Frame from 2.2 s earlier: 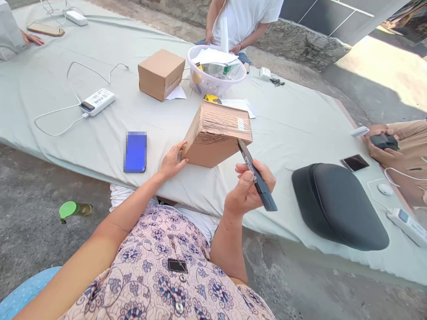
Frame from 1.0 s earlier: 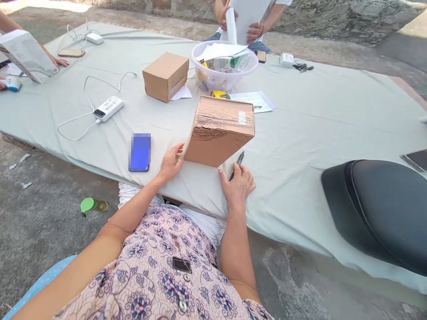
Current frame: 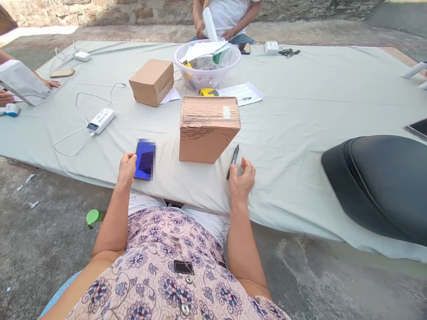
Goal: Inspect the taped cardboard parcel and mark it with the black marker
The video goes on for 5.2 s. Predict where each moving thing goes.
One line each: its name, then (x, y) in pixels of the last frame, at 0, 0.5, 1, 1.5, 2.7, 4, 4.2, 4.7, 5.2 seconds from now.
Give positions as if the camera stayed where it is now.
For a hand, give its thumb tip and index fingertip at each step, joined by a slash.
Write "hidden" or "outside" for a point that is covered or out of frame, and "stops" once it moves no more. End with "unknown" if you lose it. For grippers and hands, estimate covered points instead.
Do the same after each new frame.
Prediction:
taped cardboard parcel: (208, 129) (208, 129) (208, 129) (208, 129) (208, 129) (201, 131) (196, 139) (187, 145) (186, 145)
smartphone with blue screen: (143, 159) (150, 158) (186, 161) (189, 162) (137, 155) (130, 161) stops
right hand: (233, 165)/(241, 158) (246, 167)/(250, 162) (192, 197)/(189, 176) (188, 197)/(190, 182) (218, 169)/(220, 163) (221, 164)/(233, 151) (216, 160)/(225, 147) (192, 157)/(207, 148) (203, 153)/(208, 151)

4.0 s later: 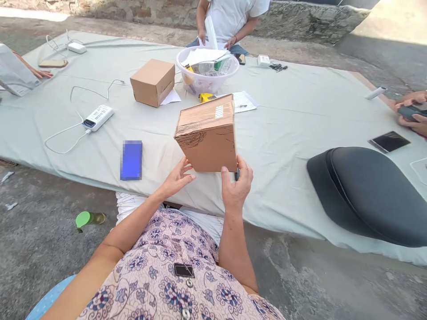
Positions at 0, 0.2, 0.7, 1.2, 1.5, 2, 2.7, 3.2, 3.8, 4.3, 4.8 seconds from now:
taped cardboard parcel: (208, 135) (203, 143) (194, 148) (193, 148) (192, 151) (192, 144) (191, 145) (183, 147) stops
left hand: (196, 175)/(192, 152) (199, 180)/(199, 167) (173, 158)/(164, 145) (185, 158)/(177, 145) (183, 155)/(174, 140) (188, 169)/(192, 151) (195, 174)/(191, 153) (200, 177)/(189, 158) (202, 175)/(190, 154) (199, 176)/(191, 155) (187, 180)/(186, 164)
right hand: (222, 168)/(233, 156) (219, 164)/(227, 152) (195, 159)/(209, 152) (207, 157)/(210, 154) (211, 169)/(202, 165) (193, 179)/(183, 170) (218, 162)/(221, 154) (203, 171)/(215, 156) (191, 177)/(202, 164) (194, 179)/(200, 168) (193, 180)/(216, 160)

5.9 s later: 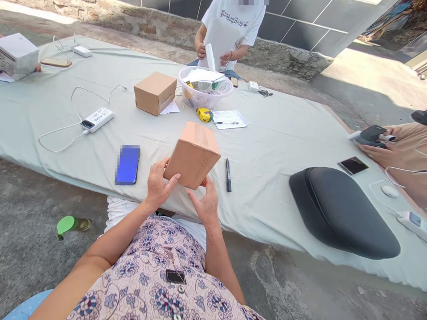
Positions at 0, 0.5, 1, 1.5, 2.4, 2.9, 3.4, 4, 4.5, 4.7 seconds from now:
taped cardboard parcel: (193, 156) (196, 159) (202, 160) (202, 163) (196, 168) (195, 159) (196, 157) (195, 160) (190, 163) (191, 161)
left hand: (178, 174)/(170, 158) (187, 183)/(167, 155) (197, 195)/(177, 167) (191, 197)/(186, 178) (172, 210)/(172, 165) (153, 167)/(158, 150) (162, 165)/(163, 160) (182, 177)/(163, 161) (164, 165)/(160, 158) (167, 169)/(163, 159)
right hand: (188, 188)/(201, 172) (192, 189)/(202, 174) (195, 189)/(204, 180) (205, 187)/(211, 180) (244, 184)/(240, 181) (220, 181)/(227, 167) (207, 180)/(225, 169) (195, 181)/(223, 169) (215, 182)/(219, 172) (217, 182)/(217, 173)

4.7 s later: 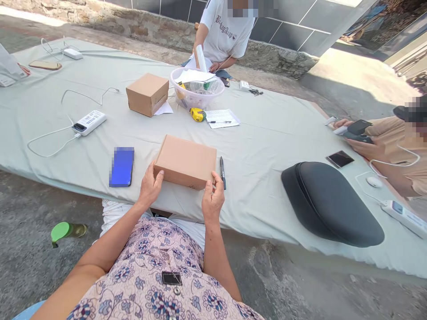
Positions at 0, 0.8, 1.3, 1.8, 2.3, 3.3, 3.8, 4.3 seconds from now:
taped cardboard parcel: (185, 162) (178, 158) (182, 159) (172, 156) (176, 157) (191, 166) (180, 172) (181, 169)
left hand: (161, 170)/(157, 160) (170, 174)/(156, 156) (191, 185)/(194, 167) (179, 177)/(176, 158) (160, 169)/(157, 153) (179, 186)/(155, 151) (161, 168)/(150, 156) (156, 174)/(149, 157)
right hand: (210, 181)/(211, 172) (196, 182)/(204, 175) (202, 185)/(200, 172) (195, 182)/(195, 175) (205, 182)/(210, 174) (199, 185)/(224, 168) (208, 189)/(209, 179) (206, 189)/(222, 169)

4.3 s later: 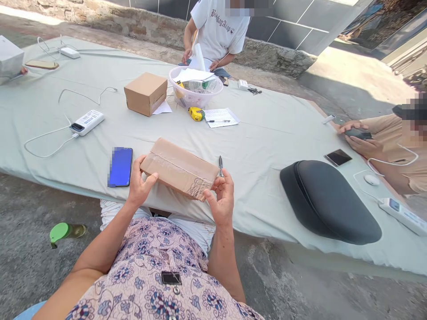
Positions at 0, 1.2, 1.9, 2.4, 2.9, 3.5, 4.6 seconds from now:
taped cardboard parcel: (179, 169) (182, 163) (184, 161) (187, 159) (186, 160) (183, 160) (182, 156)
left hand: (155, 173)/(148, 157) (158, 169)/(152, 155) (153, 175)/(152, 175) (167, 177)/(155, 162) (175, 179)/(149, 157) (155, 168)/(154, 163) (154, 169)/(152, 163)
right hand: (205, 189)/(221, 168) (202, 183)/(209, 172) (199, 186)/(200, 181) (196, 183)/(206, 176) (190, 181)/(212, 171) (210, 182)/(211, 174) (196, 186)/(197, 185)

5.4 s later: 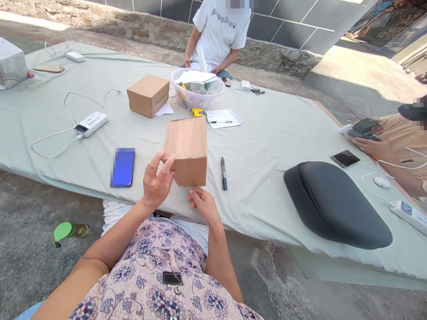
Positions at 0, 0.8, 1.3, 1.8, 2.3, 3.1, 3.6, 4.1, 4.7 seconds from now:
taped cardboard parcel: (187, 151) (210, 157) (209, 155) (209, 155) (207, 152) (203, 149) stops
left hand: (171, 171)/(173, 158) (190, 184)/(204, 177) (197, 165)/(203, 161) (196, 164)/(203, 163) (197, 165)/(204, 162) (175, 173)/(176, 172) (173, 175)/(176, 177) (174, 182)/(177, 181) (134, 212)/(134, 214)
right hand: (189, 190)/(187, 194) (215, 182)/(224, 169) (207, 162)/(224, 158) (237, 168)/(231, 154) (216, 175)/(212, 167) (207, 179)/(204, 173) stops

